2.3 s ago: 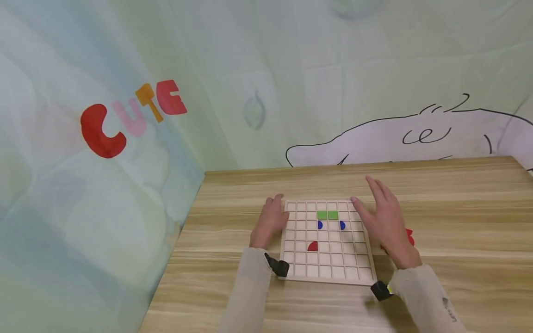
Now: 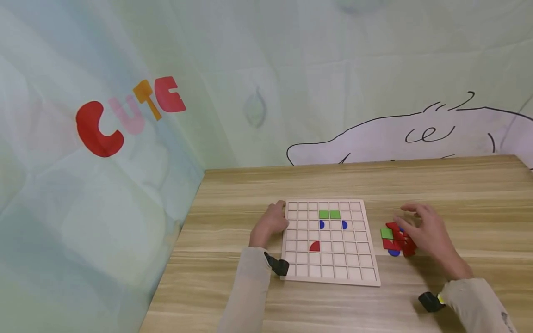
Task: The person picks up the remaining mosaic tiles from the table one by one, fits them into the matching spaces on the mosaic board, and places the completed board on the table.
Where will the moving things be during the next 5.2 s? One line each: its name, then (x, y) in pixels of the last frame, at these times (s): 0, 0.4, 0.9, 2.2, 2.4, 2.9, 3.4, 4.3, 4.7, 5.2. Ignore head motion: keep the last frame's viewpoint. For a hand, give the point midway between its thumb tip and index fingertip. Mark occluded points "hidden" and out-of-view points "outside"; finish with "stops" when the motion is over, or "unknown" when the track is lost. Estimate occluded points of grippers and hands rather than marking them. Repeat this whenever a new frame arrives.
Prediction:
red quarter-circle tile: (392, 227) (392, 227) (391, 226) (392, 225) (392, 225) (395, 222) (384, 222) (358, 227) (345, 230) (333, 241)
right hand: (385, 211) (382, 220) (382, 224) (380, 225) (381, 225) (383, 222) (373, 222) (348, 227) (335, 231) (324, 241)

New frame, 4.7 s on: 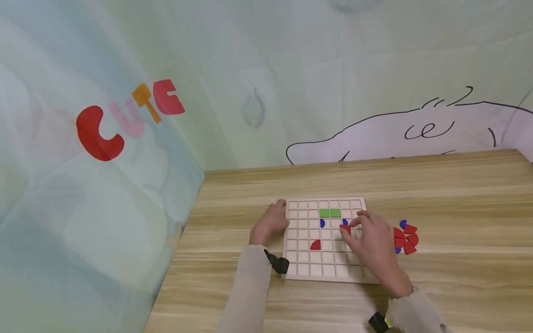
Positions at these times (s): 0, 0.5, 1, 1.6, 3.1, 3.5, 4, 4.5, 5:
red quarter-circle tile: (346, 228) (334, 240) (324, 246) (317, 253) stops
right hand: (335, 229) (324, 240) (314, 246) (307, 252) (307, 251) (313, 243) (323, 238) (337, 237) (364, 235)

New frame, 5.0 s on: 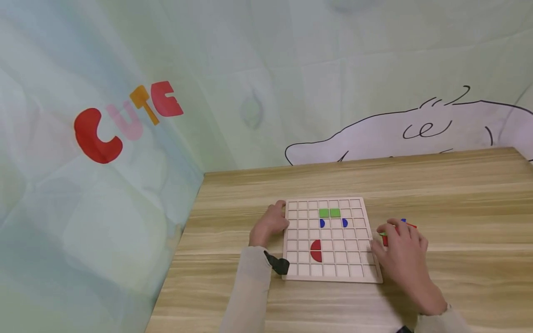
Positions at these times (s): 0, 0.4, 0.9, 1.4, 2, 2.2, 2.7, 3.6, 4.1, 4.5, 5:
red quarter-circle tile: (385, 240) (385, 240) (386, 240) (386, 239) (369, 235) (363, 234) (347, 236) (329, 244) stops
right hand: (364, 235) (376, 239) (376, 241) (375, 240) (358, 235) (353, 235) (337, 239) (319, 246) stops

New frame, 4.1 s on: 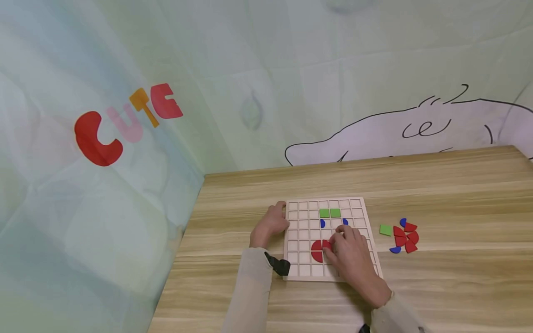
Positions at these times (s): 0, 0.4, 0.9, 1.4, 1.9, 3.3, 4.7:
right hand: (318, 247) (317, 246) (317, 246) (319, 246) (335, 245) (397, 237) (403, 238)

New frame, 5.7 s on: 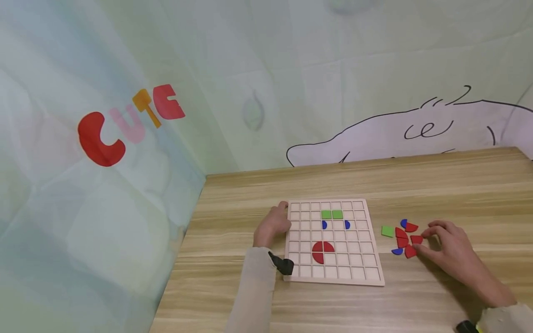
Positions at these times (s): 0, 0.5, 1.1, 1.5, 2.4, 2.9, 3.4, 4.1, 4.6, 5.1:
red quarter-circle tile: (416, 240) (417, 238) (418, 236) (407, 231) (361, 237) (345, 244) (338, 250) (331, 256) stops
right hand: (406, 241) (405, 240) (405, 236) (394, 231) (351, 238) (335, 246) (327, 250) (321, 257) stops

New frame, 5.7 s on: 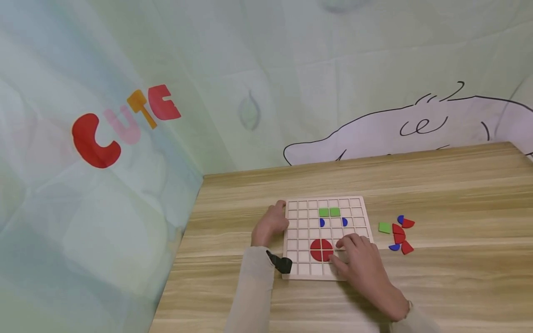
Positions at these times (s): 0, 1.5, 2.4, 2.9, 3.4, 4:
blue semicircle tile: (394, 247) (396, 246) (388, 242) (368, 233) (348, 232) (333, 230)
right hand: (322, 251) (385, 249) (378, 244) (356, 234) (336, 233) (322, 232)

